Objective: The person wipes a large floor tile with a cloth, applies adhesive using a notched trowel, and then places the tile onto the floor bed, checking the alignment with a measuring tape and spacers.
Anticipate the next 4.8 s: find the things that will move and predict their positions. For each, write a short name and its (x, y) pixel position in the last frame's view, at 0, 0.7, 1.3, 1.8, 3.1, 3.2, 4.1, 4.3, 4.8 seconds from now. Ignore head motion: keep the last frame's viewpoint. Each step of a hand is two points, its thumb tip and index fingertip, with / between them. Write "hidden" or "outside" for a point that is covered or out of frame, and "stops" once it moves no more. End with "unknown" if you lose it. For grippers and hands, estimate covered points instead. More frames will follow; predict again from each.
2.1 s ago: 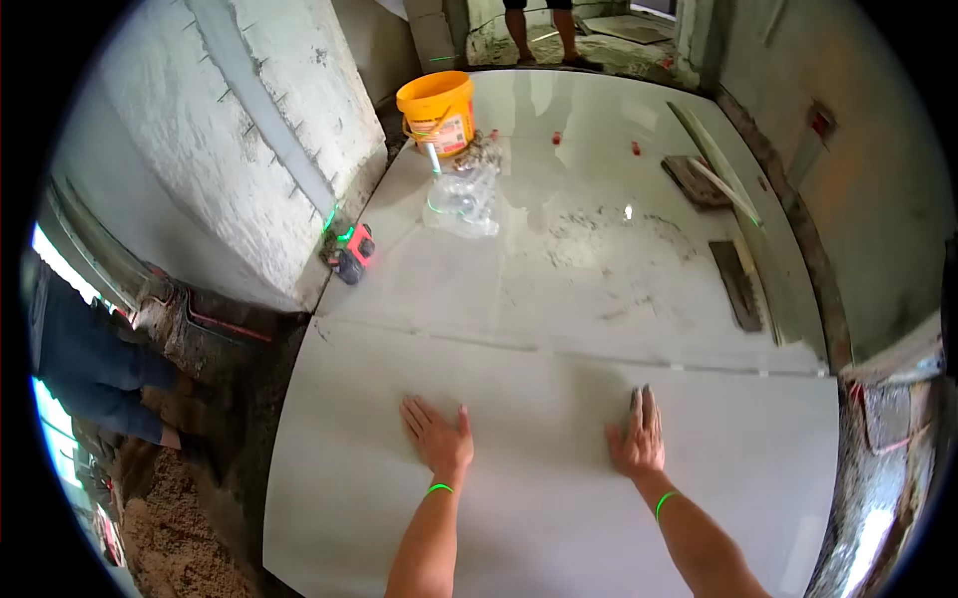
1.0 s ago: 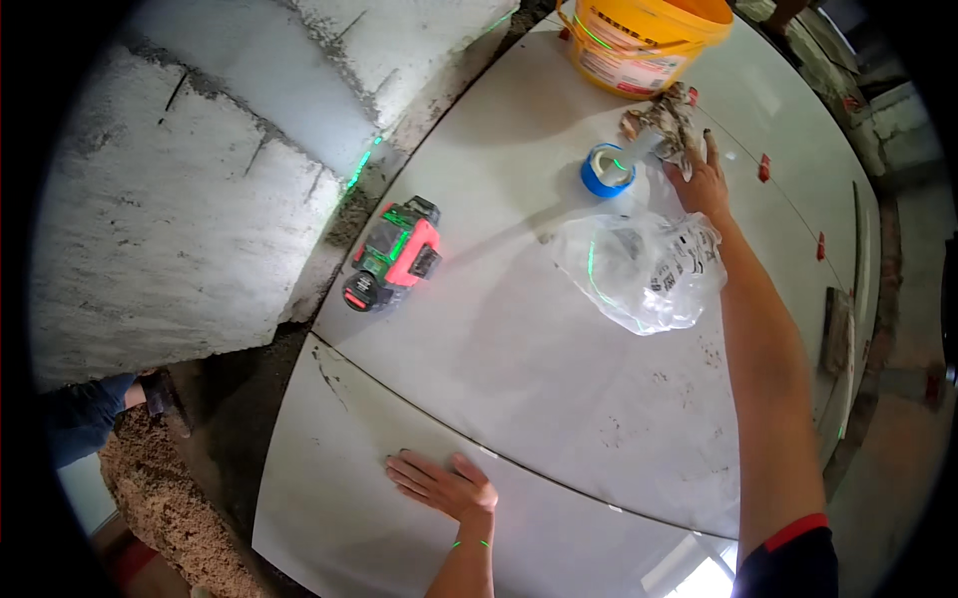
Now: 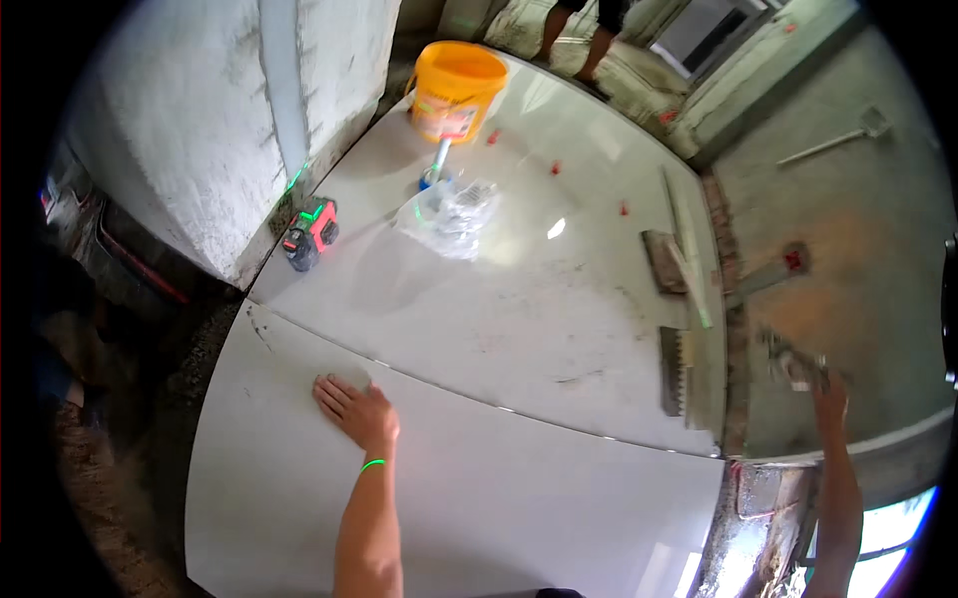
dirty white cloth: (792, 363) hidden hidden outside outside stops
left hand: (359, 383)/(317, 383) (354, 564)/(341, 553) unknown
right hand: (820, 379)/(825, 371) outside outside outside outside stops

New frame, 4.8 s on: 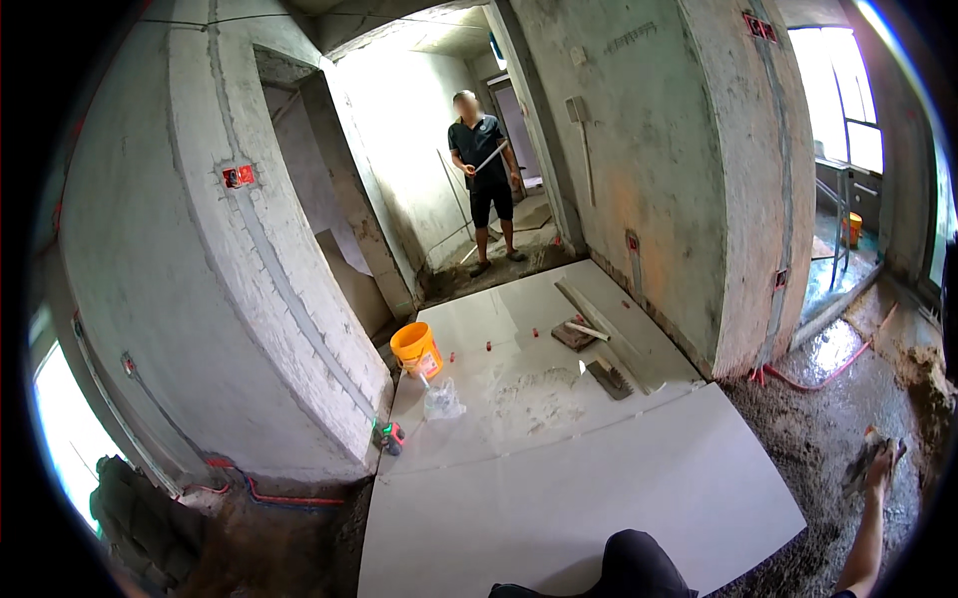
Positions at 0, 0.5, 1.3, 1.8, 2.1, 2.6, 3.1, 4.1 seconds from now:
dirty white cloth: (873, 456) (871, 451) (841, 463) (834, 530) (854, 536) (857, 548) (817, 522) (793, 513)
left hand: outside outside (538, 575)/(512, 558) (809, 535)/(814, 511) (816, 526)/(810, 523) (827, 542)/(827, 536) (827, 507)/(814, 519) (802, 478)/(807, 485)
right hand: (884, 442)/(889, 436) (883, 441)/(887, 434) (869, 434)/(870, 439) (858, 489)/(848, 499) (875, 516)/(866, 523) (871, 539)/(870, 531) (844, 559)/(861, 541) (777, 573)/(788, 546)

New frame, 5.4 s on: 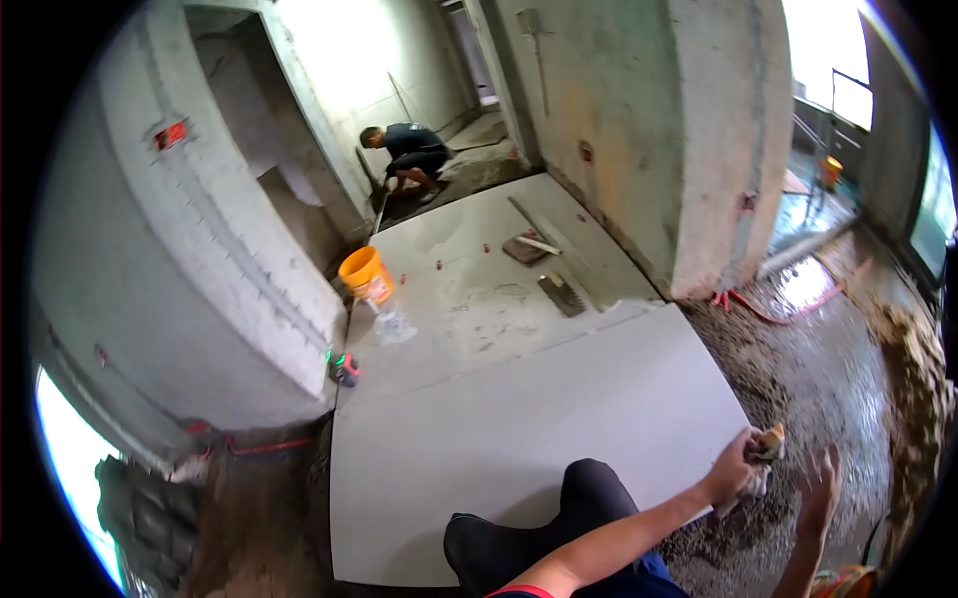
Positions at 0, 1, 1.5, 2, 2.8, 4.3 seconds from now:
dirty white cloth: (762, 453) (784, 460) (846, 476) (851, 491) (750, 489) (629, 436)
left hand: (762, 463)/(765, 443) (745, 464)/(743, 472) (748, 502)/(726, 511) (721, 514)/(721, 510) (720, 506)/(719, 469) (581, 437)/(579, 431)
right hand: (828, 461)/(832, 445) (815, 464)/(818, 455) (851, 466)/(866, 454) (864, 470)/(873, 458) (782, 460)/(773, 474) (645, 445)/(646, 427)

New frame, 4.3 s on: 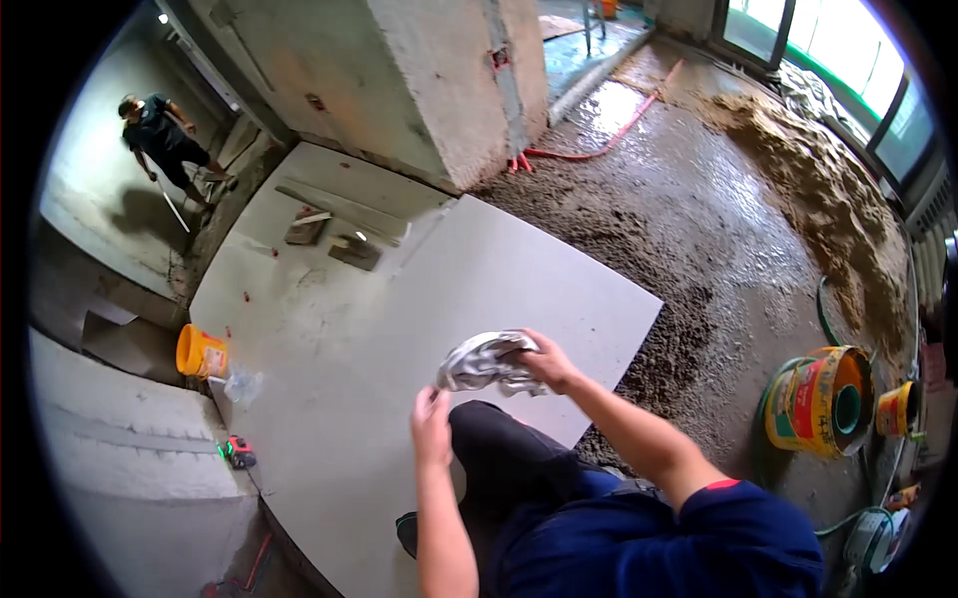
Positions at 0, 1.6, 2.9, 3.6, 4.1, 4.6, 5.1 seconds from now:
dirty white cloth: (491, 360) (681, 319) (425, 415) (487, 358) (614, 217) (466, 363) (452, 405)
left hand: (440, 393)/(438, 385) (367, 555)/(364, 553) (371, 487)/(365, 490) (421, 491)/(399, 494) (457, 448)/(410, 455) (440, 442)/(406, 445) (425, 432)/(399, 428)
right hand: (516, 358)/(508, 339) (670, 334)/(663, 317) (414, 416)/(406, 412) (498, 362)/(482, 346) (596, 236)/(590, 223) (466, 388)/(448, 369) (426, 402)/(438, 400)

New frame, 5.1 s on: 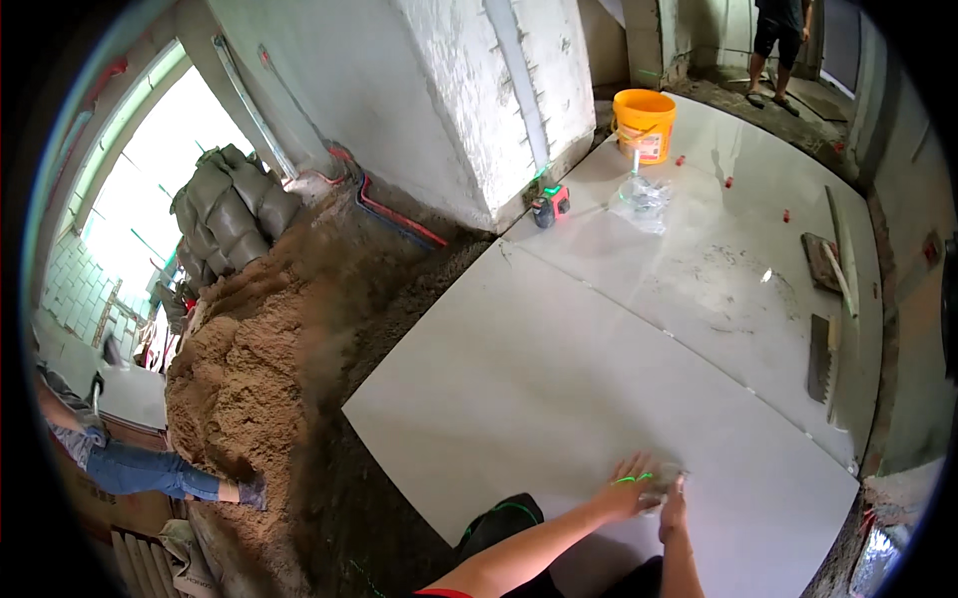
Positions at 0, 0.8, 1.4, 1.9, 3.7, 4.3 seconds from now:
dirty white cloth: (663, 483) (520, 231) (516, 280) (537, 221) (613, 231) (613, 231)
rubber tile beater with white handle: (825, 263) (825, 263) (825, 263) (825, 263) (830, 255) (758, 503)
left hand: (651, 504)/(656, 465) (531, 265)/(527, 253) (514, 328)/(526, 304) (527, 266)/(542, 255) (664, 342)/(646, 315) (639, 409)/(627, 375)
right hand: (679, 480)/(676, 481) (615, 375)/(626, 366) (610, 378)/(622, 367) (601, 384)/(614, 372) (848, 284)/(851, 281) (778, 575)/(766, 585)

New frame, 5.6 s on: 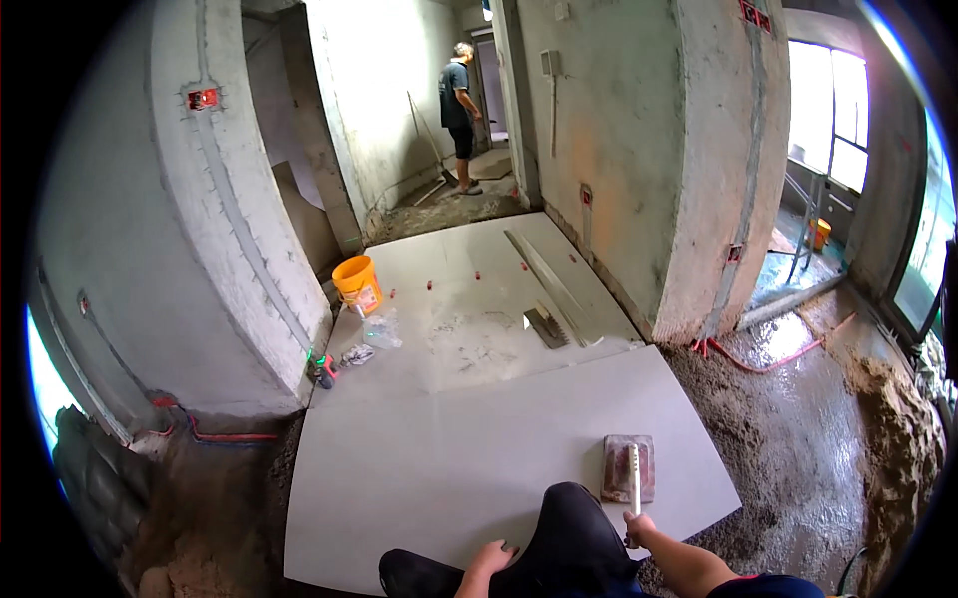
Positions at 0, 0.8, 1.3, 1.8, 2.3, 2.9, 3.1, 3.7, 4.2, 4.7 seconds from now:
left hand: (518, 544)/(504, 539) (522, 529)/(520, 524) (516, 534)/(516, 528) (518, 539)/(520, 536) (537, 525)/(538, 522) (526, 534)/(526, 531) (538, 526)/(535, 521) (544, 529)/(543, 526) (529, 540)/(525, 539) (394, 536)/(395, 541)
right hand: (623, 511)/(626, 527) (743, 474)/(742, 484) (885, 371)/(884, 381) (867, 370)/(871, 383) (761, 351)/(769, 349) (501, 202)/(497, 154) (481, 192)/(470, 140) (606, 506)/(610, 499) (488, 226)/(516, 189) (654, 492)/(664, 480)

